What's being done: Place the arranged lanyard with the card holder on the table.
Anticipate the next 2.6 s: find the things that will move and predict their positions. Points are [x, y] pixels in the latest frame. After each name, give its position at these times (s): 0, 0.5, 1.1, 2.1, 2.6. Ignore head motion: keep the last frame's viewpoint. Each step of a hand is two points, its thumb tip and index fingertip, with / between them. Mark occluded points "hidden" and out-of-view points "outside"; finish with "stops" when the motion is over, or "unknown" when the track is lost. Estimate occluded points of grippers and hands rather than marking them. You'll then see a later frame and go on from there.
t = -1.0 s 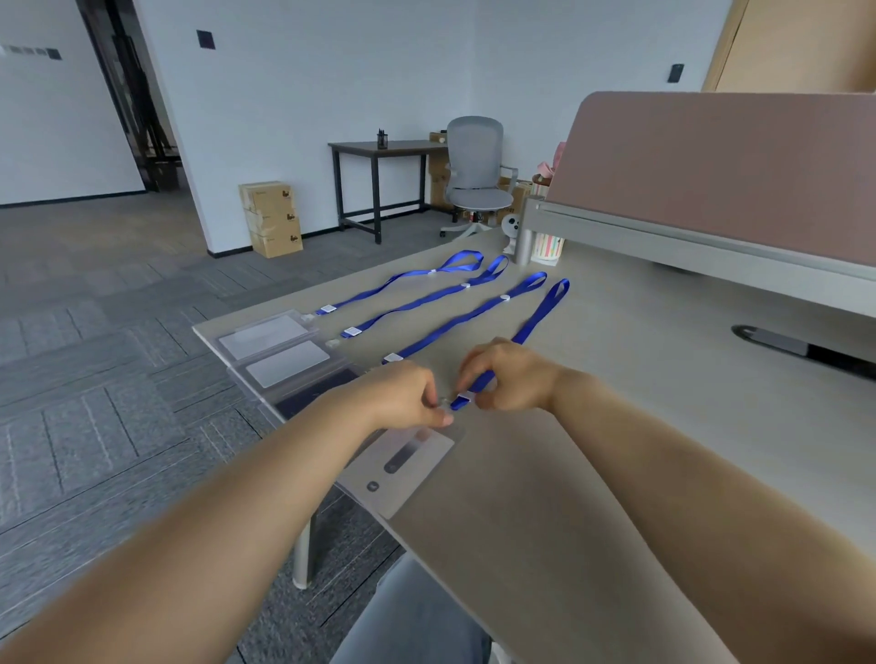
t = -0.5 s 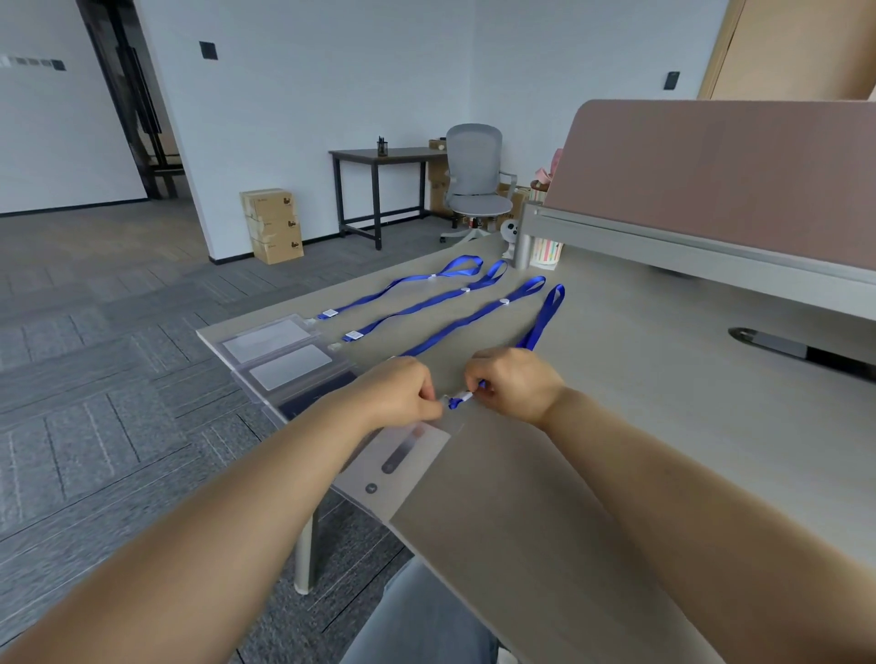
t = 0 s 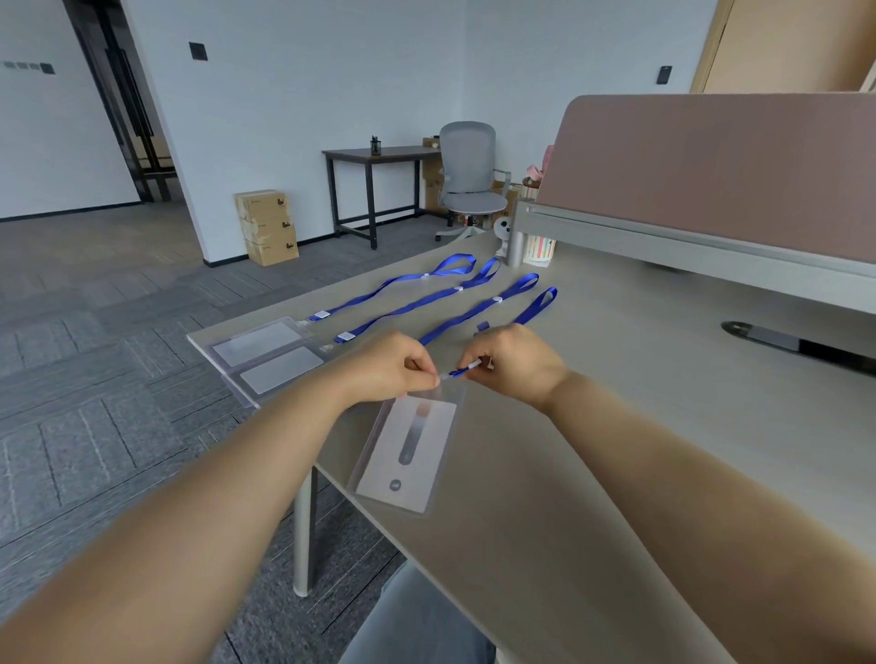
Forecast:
blue lanyard with clear card holder: [467, 368] [450, 400] [449, 400] [437, 395] [437, 393]
left hand: [436, 379]/[439, 383] [429, 427]/[426, 417] [451, 396]/[451, 393] [433, 429]/[431, 379] [395, 440]/[408, 402]
right hand: [467, 370]/[459, 366] [469, 385]/[456, 375] [508, 365]/[493, 363] [480, 355]/[490, 349] [472, 359]/[492, 357]

